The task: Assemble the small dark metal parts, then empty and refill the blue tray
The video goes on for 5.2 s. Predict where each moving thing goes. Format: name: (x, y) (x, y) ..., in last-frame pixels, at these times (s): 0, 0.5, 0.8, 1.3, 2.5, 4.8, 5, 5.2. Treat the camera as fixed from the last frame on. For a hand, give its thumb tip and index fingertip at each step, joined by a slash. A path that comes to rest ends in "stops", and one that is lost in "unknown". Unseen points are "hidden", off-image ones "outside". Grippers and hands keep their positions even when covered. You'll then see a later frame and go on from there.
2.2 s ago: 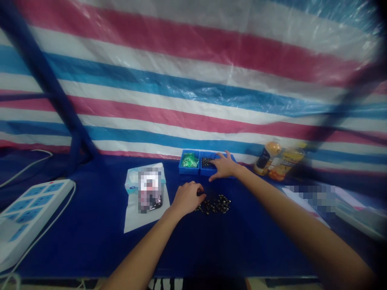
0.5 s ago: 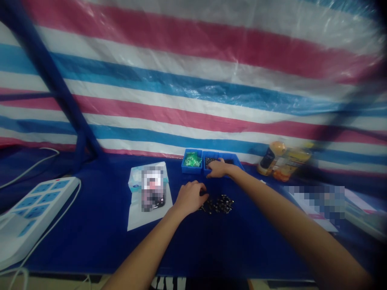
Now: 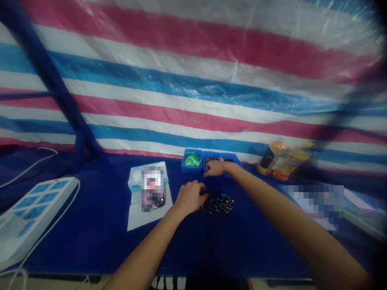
left hand: (208, 194)/(206, 191) (208, 194)/(206, 191) (208, 194)/(206, 191) (208, 194)/(205, 191) (207, 195)/(206, 192) (208, 199)/(207, 199) (209, 191)/(208, 193) (208, 180)/(208, 184)
right hand: (203, 177)/(208, 174) (206, 174)/(208, 172) (204, 172)/(205, 169) (207, 170)/(205, 169) (225, 157)/(222, 155) unknown

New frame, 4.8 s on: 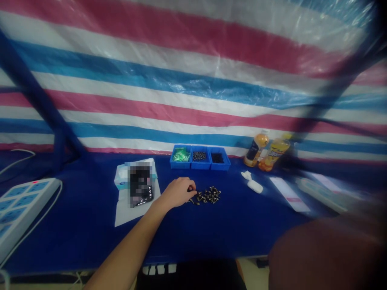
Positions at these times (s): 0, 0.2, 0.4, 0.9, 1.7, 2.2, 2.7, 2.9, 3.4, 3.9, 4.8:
left hand: (196, 192)/(195, 192) (196, 184)/(196, 186) (195, 174)/(195, 177) (194, 172)/(195, 172) (190, 169)/(192, 170) (192, 180)/(192, 181) (196, 182)/(197, 181) (195, 180)/(197, 179) (195, 181)/(197, 180) (198, 177)/(199, 185) (192, 168)/(195, 175)

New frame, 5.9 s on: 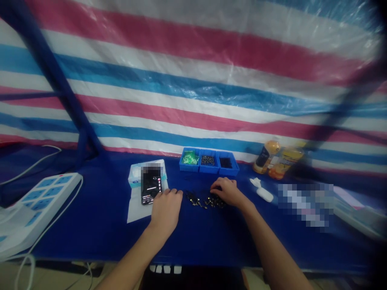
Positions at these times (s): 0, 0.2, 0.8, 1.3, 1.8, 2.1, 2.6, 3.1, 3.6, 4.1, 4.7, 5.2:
left hand: (170, 201)/(179, 198) (177, 196)/(182, 196) (200, 177)/(202, 174) (199, 178)/(201, 176) (200, 180)/(203, 178) (203, 182)/(206, 180) (205, 180)/(208, 178) (206, 179)/(209, 177) (206, 179)/(209, 179) (208, 181)/(209, 181) (200, 172)/(201, 175) (178, 182)/(188, 177)
right hand: (211, 190)/(211, 191) (210, 187)/(211, 188) (213, 177)/(212, 173) (212, 175)/(218, 186) (212, 173)/(211, 174) (206, 180)/(206, 186) (209, 178)/(208, 181) (209, 178)/(208, 180) (209, 179)/(207, 180) (210, 180)/(209, 183) (215, 171)/(213, 175) (209, 181)/(206, 180)

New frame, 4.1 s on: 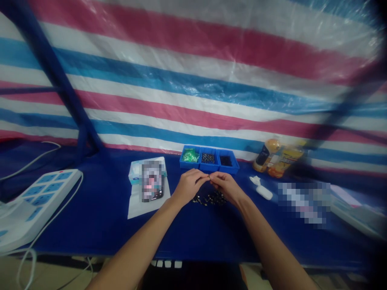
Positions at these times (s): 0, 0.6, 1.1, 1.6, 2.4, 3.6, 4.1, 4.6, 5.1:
left hand: (208, 178)/(209, 179) (200, 169)/(201, 172) (178, 180)/(188, 175) (191, 174)/(192, 175) (207, 177)/(208, 169) (203, 172)/(207, 167) (207, 174)/(207, 171) (203, 169)/(204, 170) (199, 173)/(201, 171)
right hand: (210, 177)/(209, 180) (216, 169)/(213, 172) (209, 179)/(206, 177) (206, 179)/(205, 179) (211, 172)/(213, 180) (211, 174)/(210, 178) (212, 173)/(210, 181) (220, 167)/(220, 173) (214, 173)/(213, 174)

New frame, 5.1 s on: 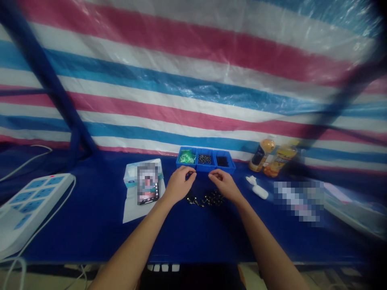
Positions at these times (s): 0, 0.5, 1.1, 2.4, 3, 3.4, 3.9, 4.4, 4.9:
left hand: (195, 175)/(197, 173) (204, 206)/(205, 186) (202, 188)/(207, 175) (210, 204)/(209, 181) (210, 197)/(208, 179) (208, 187)/(210, 180) (212, 198)/(207, 179) (214, 208)/(211, 182) (204, 182)/(207, 180)
right hand: (210, 175)/(210, 176) (210, 205)/(210, 184) (205, 184)/(203, 174) (212, 184)/(208, 183) (215, 177)/(212, 172) (218, 175)/(217, 170) (221, 179)/(221, 174) (218, 176)/(220, 177) (208, 182)/(207, 184)

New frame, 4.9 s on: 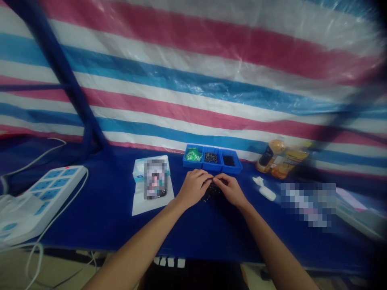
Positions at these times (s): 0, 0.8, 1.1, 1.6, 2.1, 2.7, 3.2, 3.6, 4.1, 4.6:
left hand: (211, 180)/(214, 178) (213, 183)/(211, 183) (211, 181)/(211, 181) (211, 182)/(212, 182) (208, 176)/(209, 178) (218, 199)/(215, 179) (211, 181)/(214, 178) (213, 180)/(213, 180) (214, 183)/(217, 178) (210, 181)/(211, 181)
right hand: (215, 180)/(213, 182) (215, 178)/(215, 185) (215, 179)/(213, 183) (215, 180)/(214, 184) (221, 174)/(220, 169) (221, 183)/(218, 183) (219, 178)/(218, 176) (216, 180)/(216, 179) (217, 180)/(218, 177) (214, 180)/(212, 182)

